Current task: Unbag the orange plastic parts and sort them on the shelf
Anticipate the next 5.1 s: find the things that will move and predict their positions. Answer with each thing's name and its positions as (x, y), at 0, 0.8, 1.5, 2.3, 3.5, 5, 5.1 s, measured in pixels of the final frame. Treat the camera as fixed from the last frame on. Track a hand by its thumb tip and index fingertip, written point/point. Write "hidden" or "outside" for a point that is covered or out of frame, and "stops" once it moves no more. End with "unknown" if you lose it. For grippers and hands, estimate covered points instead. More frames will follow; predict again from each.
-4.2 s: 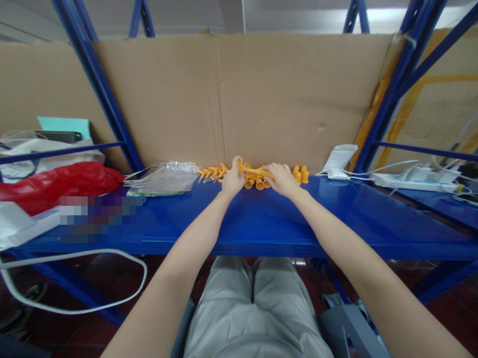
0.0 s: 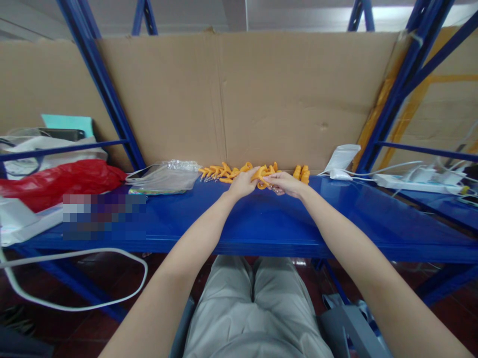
orange T-shaped corkscrew handle: (259, 174) (274, 163) (253, 157) (214, 171) (216, 163) hidden hidden
left hand: (257, 180)/(261, 168) (275, 188)/(274, 190) (249, 169)/(251, 170) (217, 175)/(221, 173) (217, 174)/(219, 171) (218, 170)/(214, 162) unknown
right hand: (259, 179)/(266, 186) (266, 171)/(273, 174) (278, 184)/(275, 180) (275, 191)/(274, 184) (275, 190)/(277, 187) (275, 183)/(280, 180) (275, 183)/(280, 179)

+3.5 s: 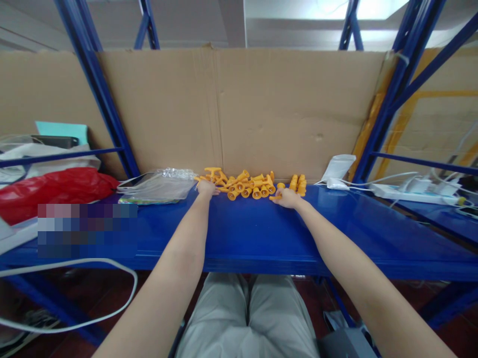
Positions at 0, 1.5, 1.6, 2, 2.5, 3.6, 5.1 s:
orange T-shaped corkscrew handle: (274, 197) (278, 191) (277, 190) (272, 181) (259, 179) (253, 177) (244, 177)
orange flared plastic sleeve: (281, 188) (281, 180) (281, 180) (274, 169) (258, 166) (265, 181) (261, 181)
left hand: (212, 182)/(215, 180) (213, 179)/(210, 171) unknown
right hand: (272, 200)/(274, 197) (272, 193)/(277, 189) (271, 192)/(277, 189) (265, 180)/(270, 178) (255, 180)/(255, 175) (264, 184)/(259, 182) (263, 178)/(269, 179)

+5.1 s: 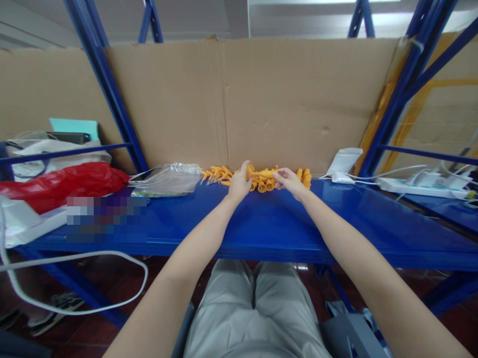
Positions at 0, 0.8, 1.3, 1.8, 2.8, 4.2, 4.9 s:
left hand: (248, 178)/(251, 162) (249, 182)/(250, 168) (252, 175)/(258, 158) (251, 176)/(257, 153) (250, 175)/(256, 153) (253, 180)/(256, 165) (253, 187)/(248, 174)
right hand: (269, 171)/(274, 173) (269, 175)/(276, 174) (270, 168)/(268, 178) (267, 171)/(270, 182) (262, 179)/(264, 183) (273, 179)/(270, 178) (270, 177)/(265, 177)

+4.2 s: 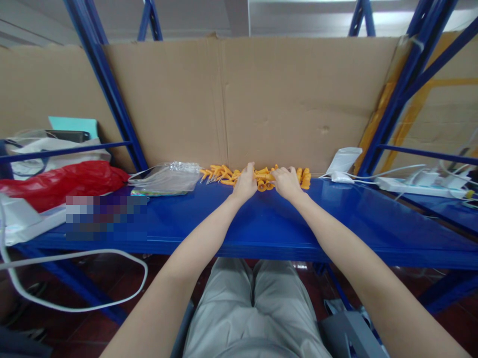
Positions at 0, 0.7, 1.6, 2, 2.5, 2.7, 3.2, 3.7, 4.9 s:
orange flared plastic sleeve: (268, 177) (264, 178) (265, 178) (265, 177) (268, 181) (267, 181) (268, 181) (269, 181) (297, 184)
left hand: (253, 179)/(255, 164) (253, 186)/(248, 173) (254, 183)/(253, 170) (259, 185)/(252, 173) (257, 185)/(253, 173) (255, 183)/(252, 171) (257, 184)/(253, 172) (257, 185)/(253, 172) (254, 182)/(249, 172)
right hand: (273, 178)/(270, 177) (269, 176)/(265, 177) (270, 179)/(268, 179) (273, 176)/(268, 176) (273, 180)/(270, 173) (268, 184)/(266, 178) (273, 180)/(270, 176) (276, 179)/(271, 172) (297, 180)/(298, 175)

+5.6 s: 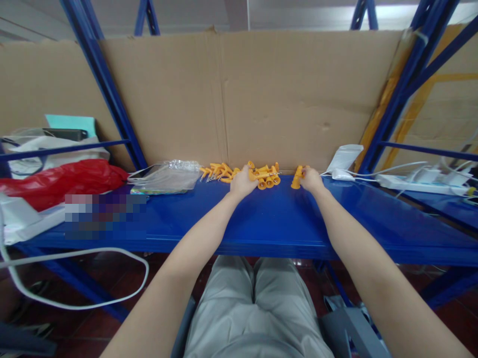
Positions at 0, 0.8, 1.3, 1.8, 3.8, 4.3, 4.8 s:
orange T-shaped corkscrew handle: (252, 175) (253, 175) (257, 175) (261, 179) (213, 168) (215, 166) hidden
left hand: (256, 181)/(251, 168) (255, 180)/(253, 167) (255, 179)/(259, 164) (256, 180)/(264, 165) (221, 175)/(222, 178) (224, 180)/(220, 176) (234, 175)/(234, 172)
right hand: (301, 178)/(299, 172) (301, 176)/(294, 174) (264, 183)/(270, 188) (261, 189)/(268, 193) unknown

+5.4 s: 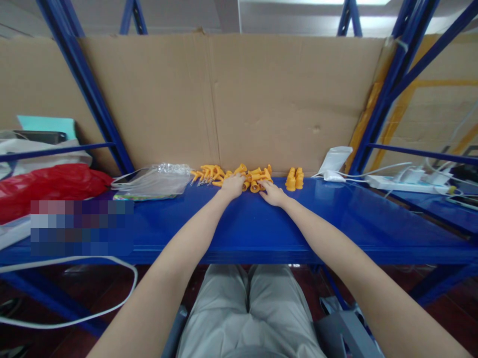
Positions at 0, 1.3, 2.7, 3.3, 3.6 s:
left hand: (240, 184)/(245, 181) (242, 182)/(249, 174) (235, 171)/(241, 160) (236, 172)/(239, 155) (237, 172)/(239, 156)
right hand: (259, 191)/(256, 181) (259, 180)/(252, 177) (260, 171)/(262, 169) (262, 174)/(263, 166) (271, 176)/(262, 168)

